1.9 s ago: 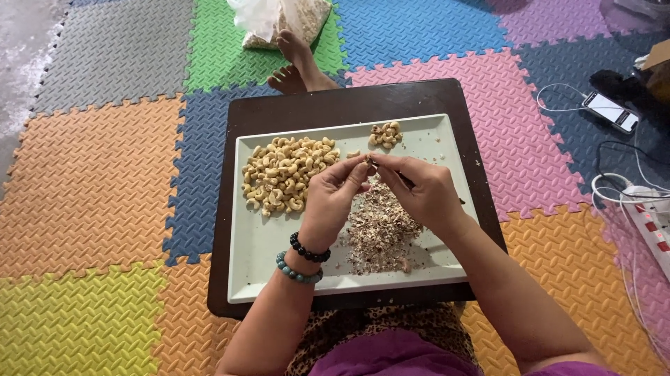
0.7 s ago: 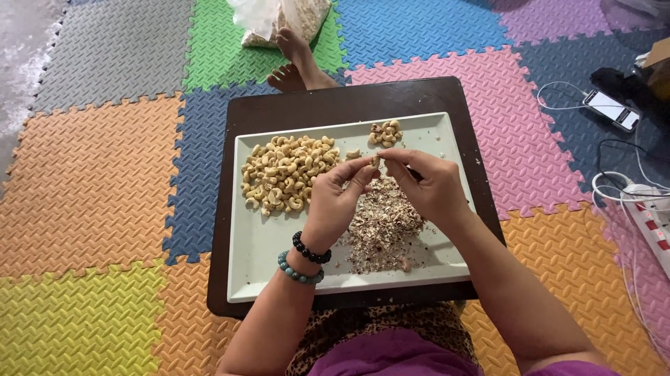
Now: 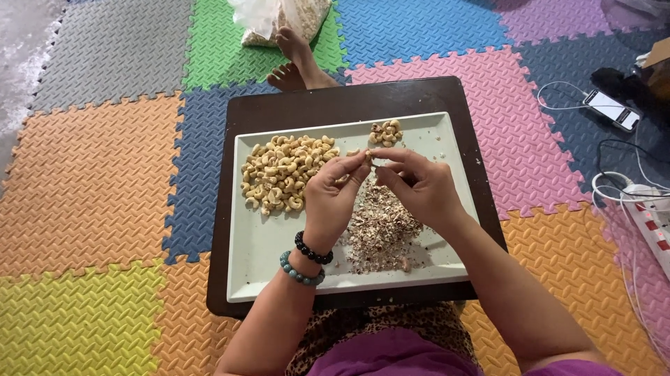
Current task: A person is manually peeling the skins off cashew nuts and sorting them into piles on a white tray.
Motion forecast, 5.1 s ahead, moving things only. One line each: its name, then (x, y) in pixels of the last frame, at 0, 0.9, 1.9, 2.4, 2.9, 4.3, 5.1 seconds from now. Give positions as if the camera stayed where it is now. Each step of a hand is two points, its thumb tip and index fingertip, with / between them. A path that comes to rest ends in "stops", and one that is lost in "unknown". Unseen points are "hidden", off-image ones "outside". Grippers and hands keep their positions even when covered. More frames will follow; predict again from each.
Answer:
small black-handled knife: (406, 178) (407, 178) (432, 145) (418, 138) (414, 153) (408, 171) (403, 179)
left hand: (368, 167)/(365, 153) (365, 165)/(365, 161) (366, 168)/(364, 161) (377, 205)/(365, 199) (343, 177)/(340, 174) (354, 161)/(355, 152) (366, 172)/(367, 156)
right hand: (379, 169)/(374, 149) (380, 168)/(376, 152) (415, 134)/(416, 109) (404, 135)/(404, 100) (391, 149)/(387, 114) (385, 157)/(373, 142) (378, 171)/(374, 153)

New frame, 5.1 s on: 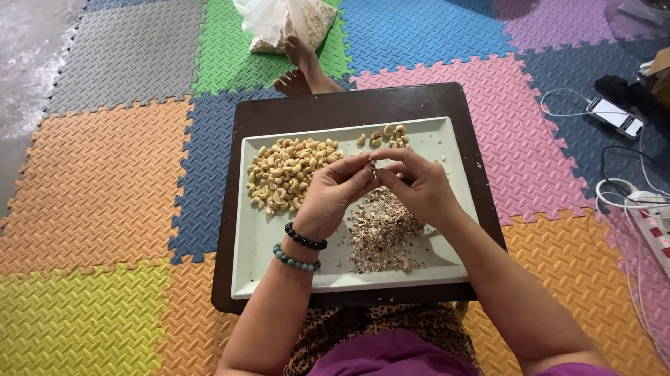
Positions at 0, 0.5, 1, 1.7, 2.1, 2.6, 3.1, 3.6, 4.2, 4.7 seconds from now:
right hand: (380, 171)/(376, 153) (382, 168)/(367, 155) (378, 172)/(374, 149) (380, 171)/(375, 153) (380, 169)/(375, 154) (386, 159)/(380, 152) (380, 169)/(377, 151) (378, 172)/(375, 150) (382, 168)/(377, 147) (379, 166)/(373, 153)

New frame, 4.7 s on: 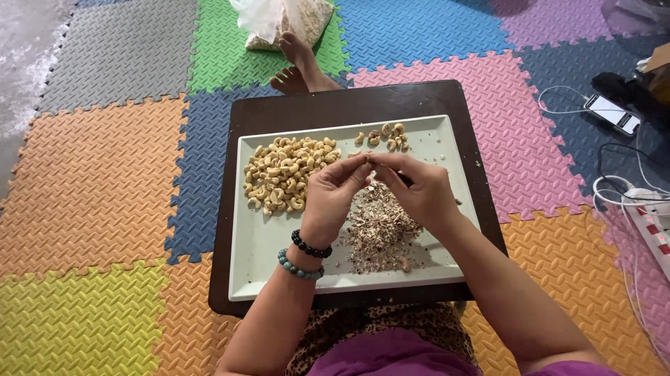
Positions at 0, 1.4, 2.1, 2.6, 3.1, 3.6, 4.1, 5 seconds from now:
broken cashew piece: hidden hidden hidden (360, 179) (370, 165) (366, 161) stops
left hand: (365, 169)/(367, 158) (361, 164)/(368, 157) (330, 152)/(329, 148) (359, 183)/(359, 178) (365, 167)/(365, 162) stops
right hand: (378, 165)/(371, 152) (390, 158)/(380, 147) (380, 163)/(374, 138) (379, 182)/(364, 151) (393, 156)/(393, 124) (375, 167)/(368, 154) stops

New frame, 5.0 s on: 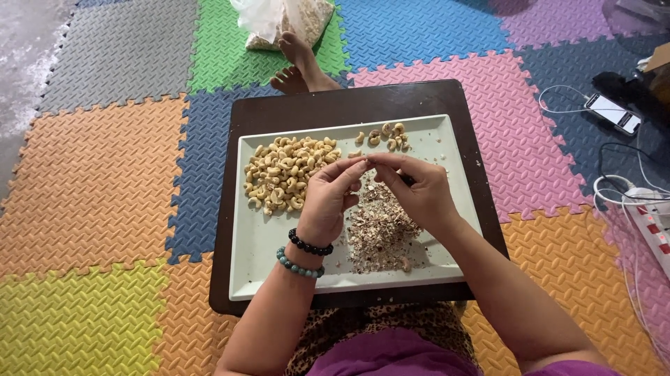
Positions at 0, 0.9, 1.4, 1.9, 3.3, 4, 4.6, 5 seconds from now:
small cashew fragment: hidden hidden hidden hidden hidden (368, 173) (362, 159) (360, 160)
left hand: (363, 164)/(364, 161) (365, 165)/(365, 160) (362, 165)/(364, 161) (367, 162)/(366, 159) (301, 146)/(299, 143) (363, 181)/(370, 172) (363, 166)/(358, 155) (361, 166)/(356, 155)
right hand: (375, 164)/(368, 155) (375, 166)/(369, 152) (375, 167)/(371, 153) (374, 165)/(370, 154) (378, 170)/(372, 135) (374, 176)/(374, 132) (375, 172)/(368, 156) (376, 169)/(367, 158)

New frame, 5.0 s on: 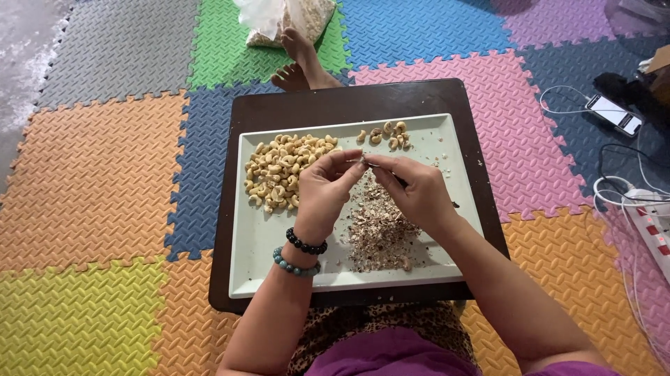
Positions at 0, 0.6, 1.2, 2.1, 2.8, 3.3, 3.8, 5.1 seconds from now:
small black-handled knife: (401, 180) (404, 180) (425, 151) (405, 176) stops
cashew nut with brown skin: hidden hidden (404, 144) (367, 158) (367, 160) (369, 158) (370, 161) (372, 163)
left hand: (362, 165)/(357, 153) (364, 166)/(357, 152) (331, 165)/(341, 154) (365, 164)/(365, 152) (369, 168)/(366, 161) (367, 165)/(363, 156) (367, 167)/(366, 157) (369, 165)/(371, 158)
right hand: (377, 168)/(368, 156) (383, 163)/(372, 153) (411, 147)/(398, 115) (377, 170)/(371, 151) (381, 171)/(374, 159) (382, 169)/(375, 155) (382, 172)/(376, 158) (381, 163)/(375, 156)

